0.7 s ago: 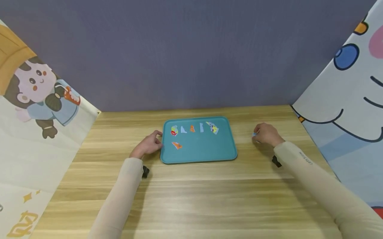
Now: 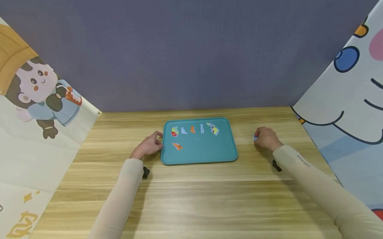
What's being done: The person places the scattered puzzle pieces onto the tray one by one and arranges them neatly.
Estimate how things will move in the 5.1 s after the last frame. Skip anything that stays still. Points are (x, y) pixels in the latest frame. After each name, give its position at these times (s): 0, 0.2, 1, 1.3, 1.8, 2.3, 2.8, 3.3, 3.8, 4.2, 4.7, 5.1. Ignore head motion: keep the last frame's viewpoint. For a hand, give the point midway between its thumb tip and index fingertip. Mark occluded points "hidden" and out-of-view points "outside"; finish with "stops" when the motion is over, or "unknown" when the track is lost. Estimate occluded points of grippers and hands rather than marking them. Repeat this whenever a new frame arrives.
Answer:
small light blue puzzle piece: (255, 138) (253, 137) (245, 133) (237, 126) (219, 135) (197, 145) (189, 145) stops
right hand: (259, 141) (258, 140) (249, 137) (241, 132) (223, 140) (202, 149) (191, 148) (194, 147) (219, 138) (243, 136) (265, 141) (267, 143)

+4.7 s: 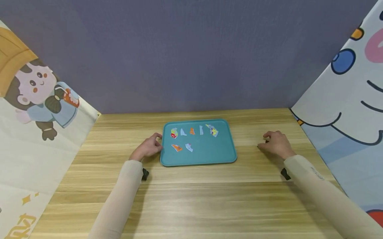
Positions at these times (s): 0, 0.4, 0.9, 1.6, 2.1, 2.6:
curved blue puzzle piece with black back: (267, 141) (263, 144) (257, 143) (254, 144) (252, 144) (249, 140)
right hand: (264, 142) (266, 144) (265, 143) (258, 148) (256, 147) (254, 144)

